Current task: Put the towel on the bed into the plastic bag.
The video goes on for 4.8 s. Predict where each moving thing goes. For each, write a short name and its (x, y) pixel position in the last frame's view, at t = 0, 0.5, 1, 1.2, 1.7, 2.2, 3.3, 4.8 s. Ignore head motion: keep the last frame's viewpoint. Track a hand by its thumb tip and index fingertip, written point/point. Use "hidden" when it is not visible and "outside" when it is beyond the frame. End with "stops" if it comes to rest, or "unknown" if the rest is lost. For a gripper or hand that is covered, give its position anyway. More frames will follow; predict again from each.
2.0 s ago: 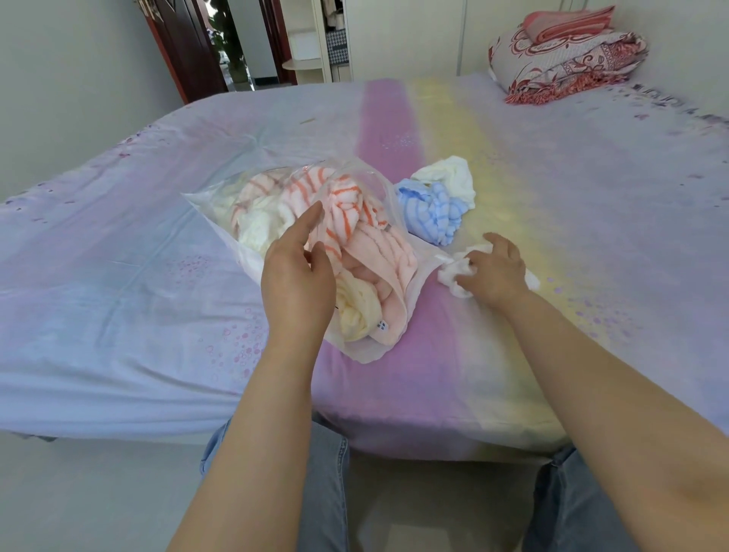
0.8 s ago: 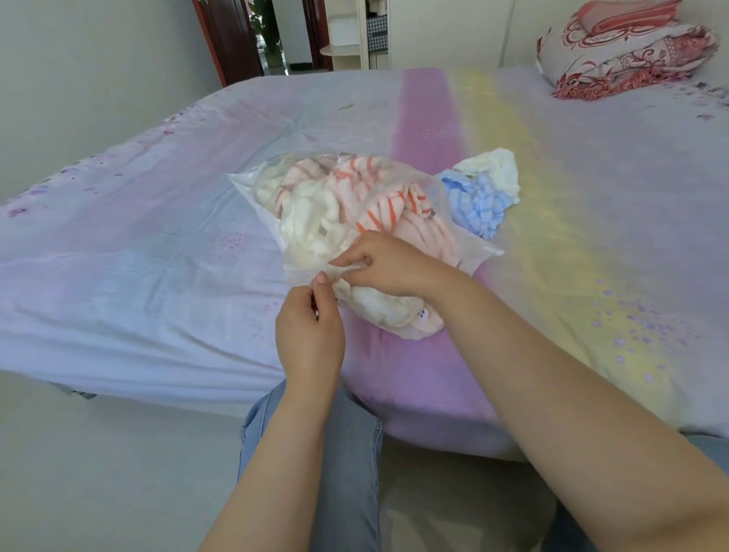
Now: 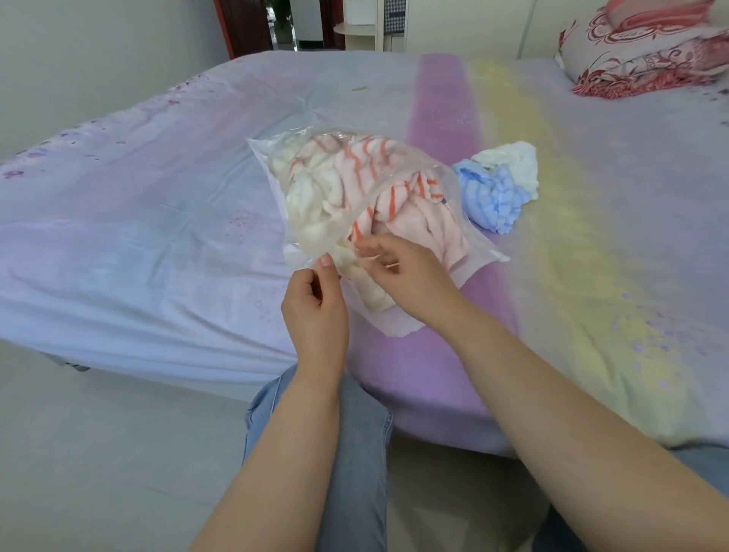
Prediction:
clear plastic zip bag: (367, 219) (372, 220) (374, 221) (370, 222) (367, 220) (364, 224) (356, 197) (363, 221)
blue striped towel: (491, 196) (491, 196) (501, 213) (528, 270) (500, 285) (527, 283) (340, 187) (334, 208)
left hand: (320, 255)/(335, 286) (353, 260)/(340, 256) (355, 262)/(348, 258) (353, 263)/(349, 259) (365, 273)/(343, 283) (368, 311)/(362, 339) (354, 297)/(341, 331) (479, 280)/(486, 266)
right hand: (365, 262)/(352, 246) (471, 232)/(473, 222) (524, 225)/(533, 209) (560, 281)/(545, 268) (485, 299)/(503, 262) (541, 300)/(566, 270) (350, 242)/(340, 206) (509, 220)/(505, 201)

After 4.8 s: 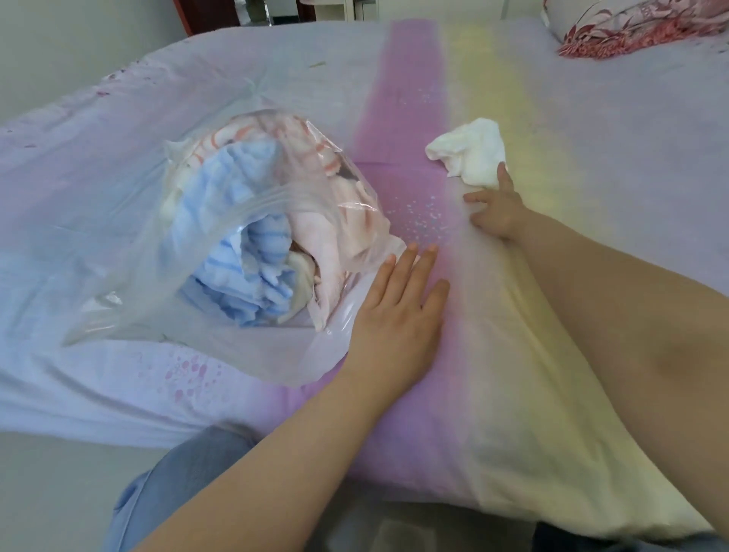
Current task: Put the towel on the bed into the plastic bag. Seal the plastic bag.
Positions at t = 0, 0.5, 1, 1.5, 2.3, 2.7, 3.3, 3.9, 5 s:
clear plastic zip bag: (260, 241) (260, 241) (260, 241) (260, 241) (265, 231) (271, 239) (236, 248) (224, 253) (236, 261)
white towel: (470, 151) (459, 171) (465, 229) (459, 240) (280, 293) (266, 307) (259, 281) (217, 356) (217, 356)
left hand: (422, 309)/(431, 290) (418, 305)/(427, 279) (416, 321)/(427, 292) (416, 328)/(430, 295) (273, 369)/(254, 371) (256, 370)/(269, 405) (202, 380)/(229, 413) (250, 370)/(266, 370) (212, 354)/(222, 340)
right hand: (474, 217)/(470, 193) (464, 224)/(460, 224) (451, 201)/(473, 147) (453, 272)/(473, 265) (285, 347)/(287, 302) (256, 354)/(260, 332) (232, 335)/(248, 296) (221, 258)/(192, 238) (384, 368)/(381, 388)

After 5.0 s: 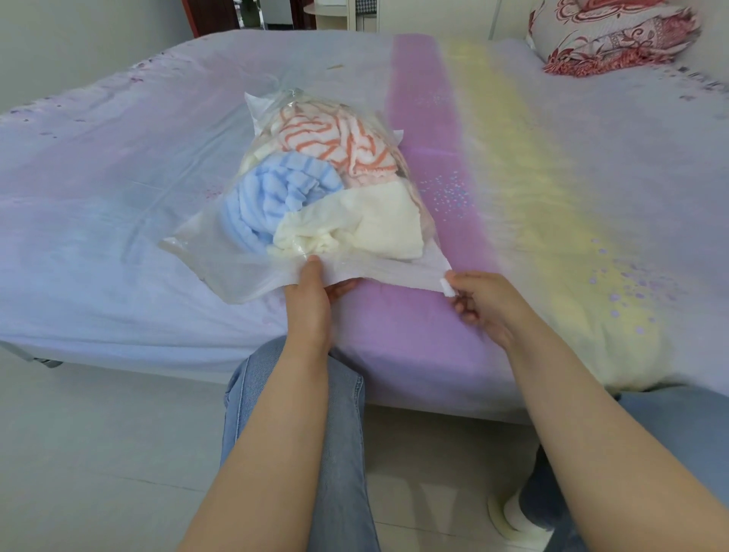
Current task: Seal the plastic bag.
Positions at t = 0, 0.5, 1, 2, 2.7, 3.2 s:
clear plastic zip bag: (321, 203) (328, 205) (328, 210) (327, 205) (334, 203) (349, 195)
left hand: (321, 260)/(331, 248) (438, 304)/(440, 347) (452, 314)/(448, 349) (348, 276)/(333, 295) (343, 276)/(335, 302) (310, 273)/(295, 301)
right hand: (444, 276)/(443, 289) (451, 299)/(448, 322) (444, 312)/(441, 340) (456, 300)/(474, 308) (357, 282)/(349, 300) (412, 272)/(400, 270)

